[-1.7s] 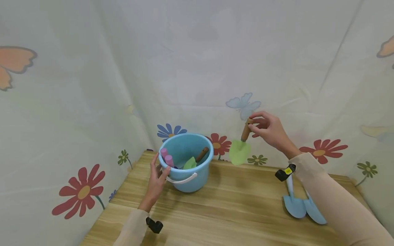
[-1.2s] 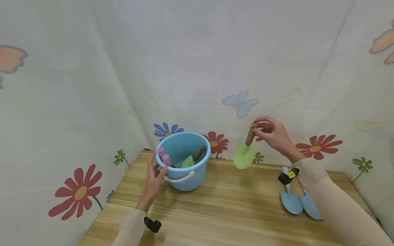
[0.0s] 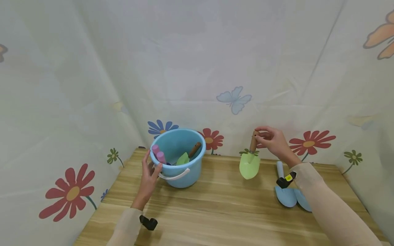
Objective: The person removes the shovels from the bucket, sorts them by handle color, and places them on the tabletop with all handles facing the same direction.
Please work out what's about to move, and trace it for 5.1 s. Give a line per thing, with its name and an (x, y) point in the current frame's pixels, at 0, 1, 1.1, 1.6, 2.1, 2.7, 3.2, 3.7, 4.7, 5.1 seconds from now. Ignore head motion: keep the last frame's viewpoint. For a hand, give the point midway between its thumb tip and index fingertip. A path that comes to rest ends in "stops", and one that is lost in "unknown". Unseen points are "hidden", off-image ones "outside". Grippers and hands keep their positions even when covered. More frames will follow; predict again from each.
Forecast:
green shovel with wooden handle: (251, 156) (254, 170) (254, 171) (254, 175) (254, 176) (254, 178) (254, 181) stops
right hand: (249, 133) (251, 145) (251, 147) (250, 151) (250, 153) (250, 156) (248, 160) stops

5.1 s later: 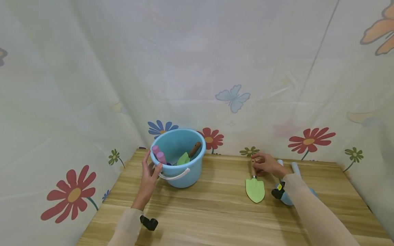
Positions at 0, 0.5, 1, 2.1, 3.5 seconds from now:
right hand: (246, 160) (249, 157) (246, 151) (231, 140) (207, 128)

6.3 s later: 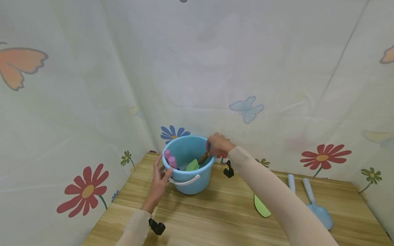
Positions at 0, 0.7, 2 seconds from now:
green shovel with wooden handle: (197, 164) (196, 162) (196, 153)
right hand: (204, 153) (201, 152) (194, 140)

